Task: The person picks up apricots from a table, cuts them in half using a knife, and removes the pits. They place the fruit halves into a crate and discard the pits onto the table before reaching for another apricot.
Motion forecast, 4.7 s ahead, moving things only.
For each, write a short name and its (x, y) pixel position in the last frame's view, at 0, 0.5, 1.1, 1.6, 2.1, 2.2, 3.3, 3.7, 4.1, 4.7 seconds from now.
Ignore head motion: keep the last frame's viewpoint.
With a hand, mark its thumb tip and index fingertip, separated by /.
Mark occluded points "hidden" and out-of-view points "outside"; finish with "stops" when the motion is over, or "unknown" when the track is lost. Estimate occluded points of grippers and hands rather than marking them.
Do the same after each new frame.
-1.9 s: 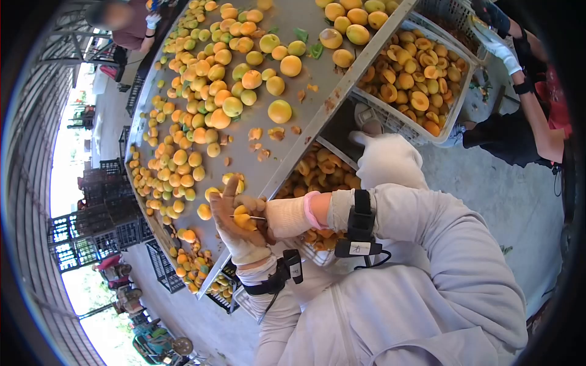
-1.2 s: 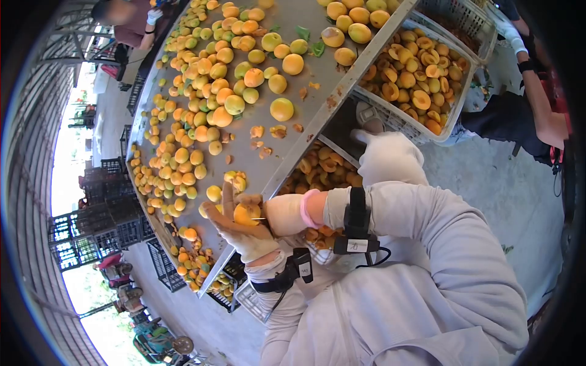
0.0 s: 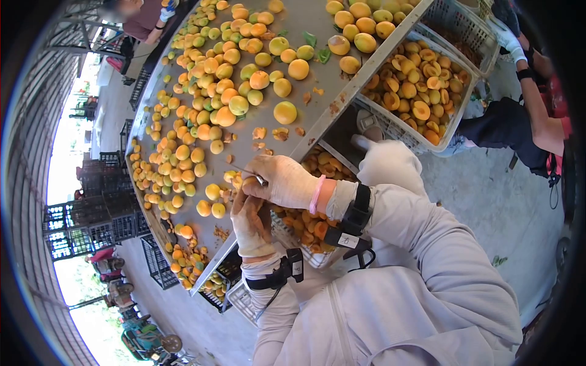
red-handled curved knife: (260, 178) (262, 172) (281, 132) (266, 155) (275, 141) (272, 146) (265, 176) (256, 129) (341, 76) (353, 78)
orange apricot: (251, 189) (256, 195) (265, 201) (276, 202) (276, 211) (276, 210) (237, 177) (227, 193) hidden hidden
yellow-green apricot: (285, 113) (285, 113) (285, 113) (285, 113) (285, 113) (285, 113) (285, 113) (285, 113) (285, 113) (251, 128)
left hand: (253, 192)/(252, 176) (228, 210)/(246, 182) (245, 200)/(266, 185) (254, 192)/(280, 187) (254, 189)/(279, 187) (267, 192)/(282, 182) (239, 175)/(219, 156) (201, 193)/(213, 173) (271, 117)/(259, 107) (260, 127)/(248, 115)
right hand: (246, 185)/(247, 173) (243, 183)/(250, 186) (263, 103)/(251, 116) (231, 154)/(227, 164) (257, 121)/(248, 131) (251, 128)/(242, 139) (239, 179)/(242, 183) (233, 136)/(245, 126) (338, 36)/(333, 47) (351, 40)/(345, 44)

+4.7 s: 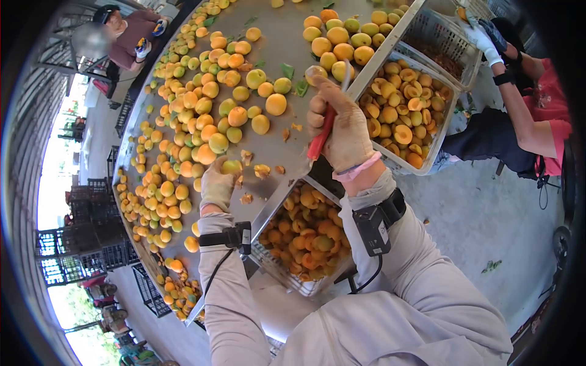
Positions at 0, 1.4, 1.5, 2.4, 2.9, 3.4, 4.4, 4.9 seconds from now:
red-handled curved knife: (328, 124) (244, 214) (244, 217) (243, 219) (243, 219) (242, 219) (244, 219) (250, 238)
round orange-yellow apricot: (276, 104) (207, 210) (210, 211) (214, 219) (215, 218) (215, 220) (222, 215) (223, 221)
left hand: (239, 169)/(227, 155) (194, 219)/(207, 194) (193, 217)/(208, 195) (226, 229)/(208, 200) (236, 231)/(206, 202) (241, 227)/(208, 201) (244, 214)/(218, 201) (240, 237)/(218, 207)
right hand: (325, 82)/(319, 86) (235, 224)/(238, 222) (235, 226)/(237, 224) (237, 228)/(239, 223) (235, 228)/(229, 221) (232, 230)/(229, 222) (238, 231)/(231, 224) (235, 260)/(235, 261)

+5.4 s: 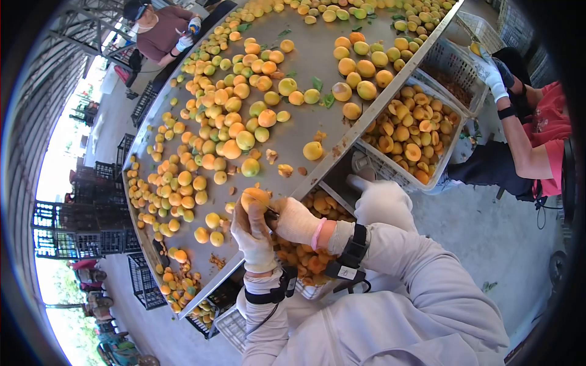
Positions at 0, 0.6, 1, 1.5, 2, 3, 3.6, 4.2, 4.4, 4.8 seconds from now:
red-handled curved knife: (273, 214) (270, 215) (280, 215) (278, 194) (277, 189) (267, 221) (277, 172) (279, 158) (277, 163) (263, 187)
round orange-yellow apricot: (255, 199) (250, 204) (236, 205) (267, 212) (253, 205) (223, 217) (271, 221) (282, 225) (288, 228) (270, 216)
left hand: (255, 203)/(254, 194) (259, 209)/(245, 194) (227, 210)/(226, 198) (290, 211)/(266, 194) (252, 199)/(256, 194) (203, 214)/(220, 205) (250, 207)/(270, 207) (278, 216)/(284, 205) (281, 218)/(284, 205) (263, 210)/(276, 199)
right hand: (263, 220)/(259, 216) (265, 226)/(263, 226) (281, 221)/(283, 221) (258, 204)/(257, 204) (255, 193)/(253, 195) (259, 234)/(259, 229) (254, 171)/(247, 165) (260, 163)/(251, 157) (258, 171)/(249, 169) (246, 194)/(241, 190)

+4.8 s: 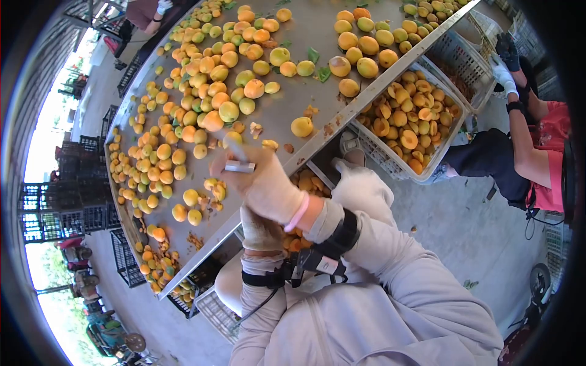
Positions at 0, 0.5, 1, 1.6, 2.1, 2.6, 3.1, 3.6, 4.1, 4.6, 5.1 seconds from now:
red-handled curved knife: (242, 167) (248, 167) (237, 160) (342, 106) (336, 107) (284, 135) (253, 181) (253, 185) (259, 187) (254, 183) (250, 198)
round orange-yellow apricot: (249, 200) (223, 181) (206, 189) hidden hidden hidden hidden hidden hidden hidden hidden
yellow apricot: (302, 126) (302, 126) (302, 126) (302, 126) (302, 126) (244, 143) (225, 168) (233, 172) (238, 172) (238, 184) (236, 190)
left hand: (243, 191)/(257, 179) (205, 179)/(223, 164) (188, 192)/(197, 175) (283, 147)/(278, 135) (290, 126)/(277, 123) (224, 145)/(237, 128) (209, 174)/(223, 163) (236, 178)/(231, 160) (259, 191)/(230, 158) (261, 205)/(249, 173) (214, 161)/(237, 175)
right hand: (221, 175)/(216, 170) (231, 168)/(237, 173) (227, 163)/(228, 160) (337, 72)/(331, 72) (330, 74)/(323, 76) (270, 141)/(268, 144) (243, 188)/(242, 186) (236, 190)/(239, 189) (236, 193)/(235, 183) (231, 203)/(230, 197) (237, 212)/(230, 208)

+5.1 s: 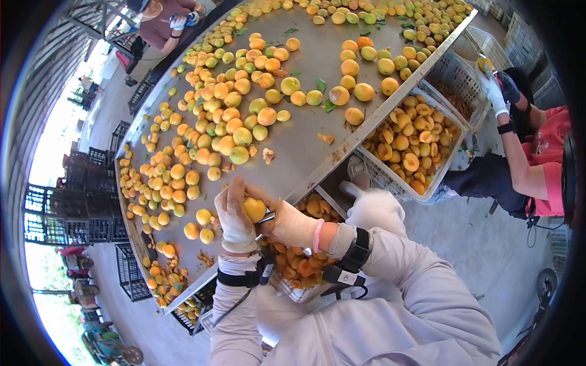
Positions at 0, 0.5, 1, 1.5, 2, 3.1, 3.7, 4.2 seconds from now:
red-handled curved knife: (266, 217) (264, 200) (269, 205) (270, 210) (270, 218) (263, 214) (271, 197) (272, 201)
yellow apricot: (254, 210) (251, 203) (253, 201) (254, 205) (253, 208) (238, 206) (251, 208) (214, 215)
left hand: (235, 183)/(255, 196) (256, 201)/(250, 190) (250, 200)/(245, 188) (250, 206)/(251, 196) (242, 213)/(253, 199) (232, 209)/(236, 201) (248, 211)/(247, 197) (196, 213)/(214, 199)
right hand: (254, 229)/(248, 225) (262, 211)/(262, 207) (268, 216)/(267, 211) (269, 226)/(271, 225) (270, 236)/(271, 242) (270, 221)/(270, 217) (254, 210)/(253, 204) (259, 215)/(256, 210)

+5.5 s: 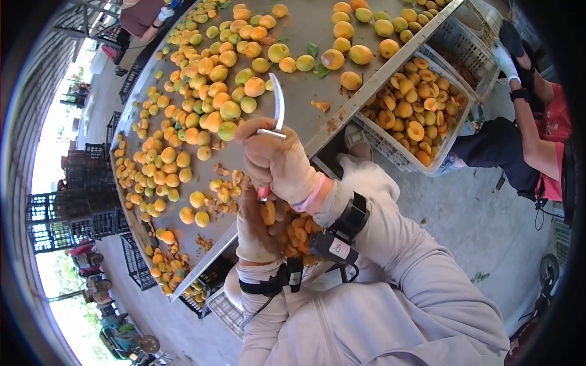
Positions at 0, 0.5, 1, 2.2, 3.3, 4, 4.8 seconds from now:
red-handled curved knife: (271, 137) (275, 141) (247, 179) (286, 131) (242, 186) (247, 193) (254, 182)
yellow apricot: (267, 211) (234, 199) (221, 194) hidden hidden hidden hidden
large orange apricot: (215, 122) (215, 122) (215, 122) (215, 122) (196, 180) (222, 183) (225, 172)
left hand: (244, 190)/(265, 186) (207, 193)/(231, 177) (207, 191)/(233, 185) (217, 163)/(213, 165) (188, 195)/(192, 173) (219, 199)/(210, 162) (249, 189)/(213, 155)
right hand: (246, 147)/(241, 137) (247, 139)/(247, 137) (233, 187)/(233, 189) (265, 113)/(259, 115) (228, 193)/(233, 192) (239, 201)/(241, 199) (243, 187)/(243, 182)

